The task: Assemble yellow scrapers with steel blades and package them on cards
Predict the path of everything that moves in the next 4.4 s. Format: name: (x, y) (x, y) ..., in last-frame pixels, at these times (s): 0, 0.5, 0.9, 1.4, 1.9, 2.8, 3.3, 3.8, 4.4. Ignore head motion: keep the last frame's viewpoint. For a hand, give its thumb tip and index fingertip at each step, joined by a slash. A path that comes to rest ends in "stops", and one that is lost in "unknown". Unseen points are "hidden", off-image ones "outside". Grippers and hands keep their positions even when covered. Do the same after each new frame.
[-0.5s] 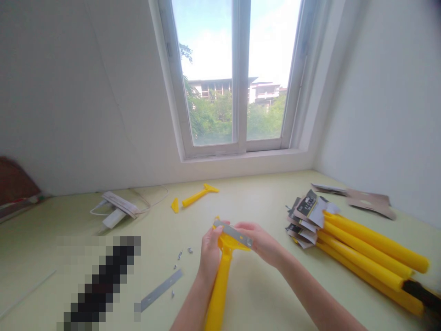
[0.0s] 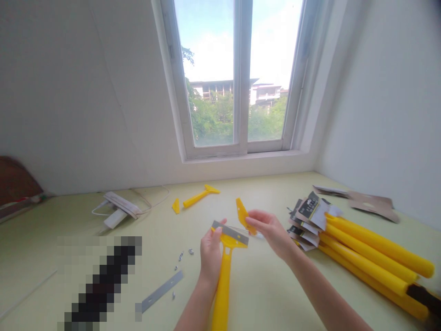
yellow clamp plate: (245, 216) (229, 236) (232, 235) (229, 242) (228, 237) (228, 239) (228, 239) (228, 239) (231, 236)
left hand: (221, 226)/(227, 221) (223, 229)/(230, 229) (225, 228)/(231, 231) (222, 228)/(228, 232) (221, 230)/(227, 233) (222, 233)/(229, 233) (221, 231)/(229, 230) (216, 230)/(226, 230) (226, 230)/(230, 224)
right hand: (245, 221)/(240, 218) (235, 234)/(229, 233) (236, 233)/(230, 232) (233, 235)/(227, 236) (232, 240)/(225, 233) (234, 238)/(225, 237) (235, 240)/(224, 235) (235, 241)/(225, 241) (234, 234)/(231, 223)

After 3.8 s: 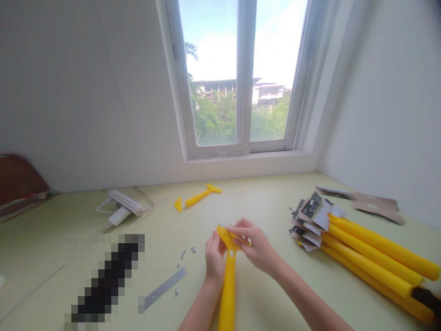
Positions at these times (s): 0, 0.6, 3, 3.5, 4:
yellow clamp plate: (229, 238) (233, 234) (239, 237) (240, 239) (241, 240)
left hand: (218, 229)/(228, 229) (228, 229)/(232, 223) (239, 236)/(242, 240) (241, 239)/(244, 244) (243, 240)/(245, 244)
right hand: (237, 240)/(227, 240) (236, 233)/(233, 222) (184, 259)/(179, 261) (239, 230)/(236, 231) (237, 234)/(235, 234)

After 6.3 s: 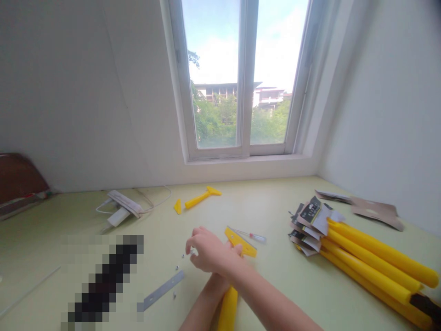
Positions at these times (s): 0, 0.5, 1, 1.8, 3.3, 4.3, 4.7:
yellow scraper handle: (231, 299) (228, 303) (229, 298) (231, 289) (232, 288) (241, 249) (233, 278)
steel scraper blade: (243, 238) (240, 237) (239, 236) (239, 236) (241, 234) (244, 230) (239, 226)
yellow clamp plate: (240, 243) (238, 241) (238, 241) (238, 240) (241, 239) (244, 238) (239, 231)
right hand: (194, 257)/(190, 255) (189, 257)/(184, 258) (222, 237)/(220, 239) (250, 246)/(246, 247) (251, 242)/(248, 245) (253, 238)/(251, 240) (253, 224)/(246, 229)

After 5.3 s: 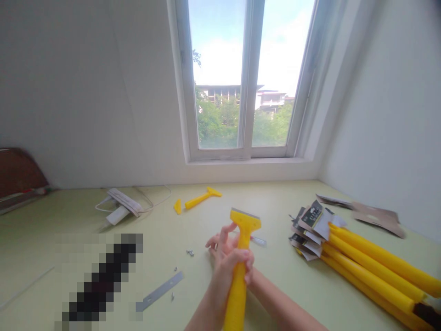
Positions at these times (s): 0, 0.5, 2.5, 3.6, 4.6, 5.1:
yellow scraper handle: (238, 276) (234, 277) (217, 266) (230, 277) (230, 279) (217, 264)
steel scraper blade: (246, 213) (243, 214) (229, 208) (248, 225) (248, 225) (229, 217)
yellow clamp plate: (245, 222) (243, 222) (228, 216) (246, 231) (246, 230) (228, 223)
left hand: (245, 248)/(235, 225) (242, 247)/(233, 222) (226, 235)/(219, 216) (245, 256)/(240, 233) (245, 254)/(240, 232) (228, 237)/(219, 220)
right hand: (237, 251)/(223, 236) (237, 253)/(238, 232) unknown

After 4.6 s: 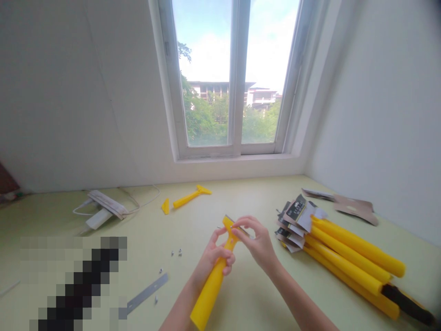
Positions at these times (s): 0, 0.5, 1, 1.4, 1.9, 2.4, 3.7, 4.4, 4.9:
yellow scraper handle: (215, 278) (203, 264) (205, 264) (206, 265) (207, 265) (208, 269) stops
steel scraper blade: (234, 222) (215, 216) (215, 217) (216, 217) (217, 217) (220, 218) (224, 218) stops
yellow clamp plate: (232, 228) (215, 221) (215, 222) (216, 222) (217, 222) (219, 224) (223, 224) stops
small screwdriver: hidden (243, 235) (245, 221) (243, 221) (243, 221) (246, 221) (249, 221) (250, 225) (251, 227)
left hand: (230, 252)/(226, 230) (213, 236)/(206, 219) (215, 236)/(208, 221) (217, 237)/(210, 221) (217, 238)/(211, 221) (220, 242)/(214, 223) (222, 245)/(216, 222) stops
right hand: (237, 228)/(235, 227) (249, 234)/(249, 236) (253, 226)/(242, 218) (251, 226)/(240, 219) (252, 226)/(241, 220) (253, 222)/(250, 224) (256, 223)/(255, 221) (257, 224)/(257, 231) (254, 224)/(256, 231)

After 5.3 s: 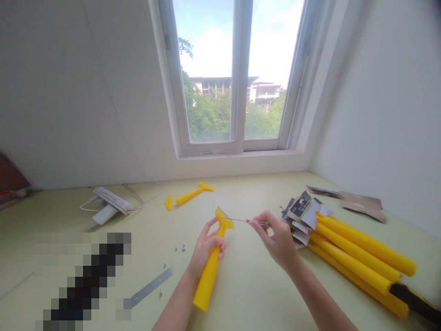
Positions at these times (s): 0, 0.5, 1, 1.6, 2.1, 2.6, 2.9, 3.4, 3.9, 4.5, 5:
right hand: (254, 223)/(256, 227) (253, 224)/(257, 227) (253, 225)/(255, 227) (252, 225)/(255, 229) (252, 224)/(254, 226) (251, 224)/(252, 224) (252, 224)/(253, 227) (251, 225)/(251, 223) (251, 225)/(253, 226) (252, 224)/(253, 224) (258, 219)/(254, 215)

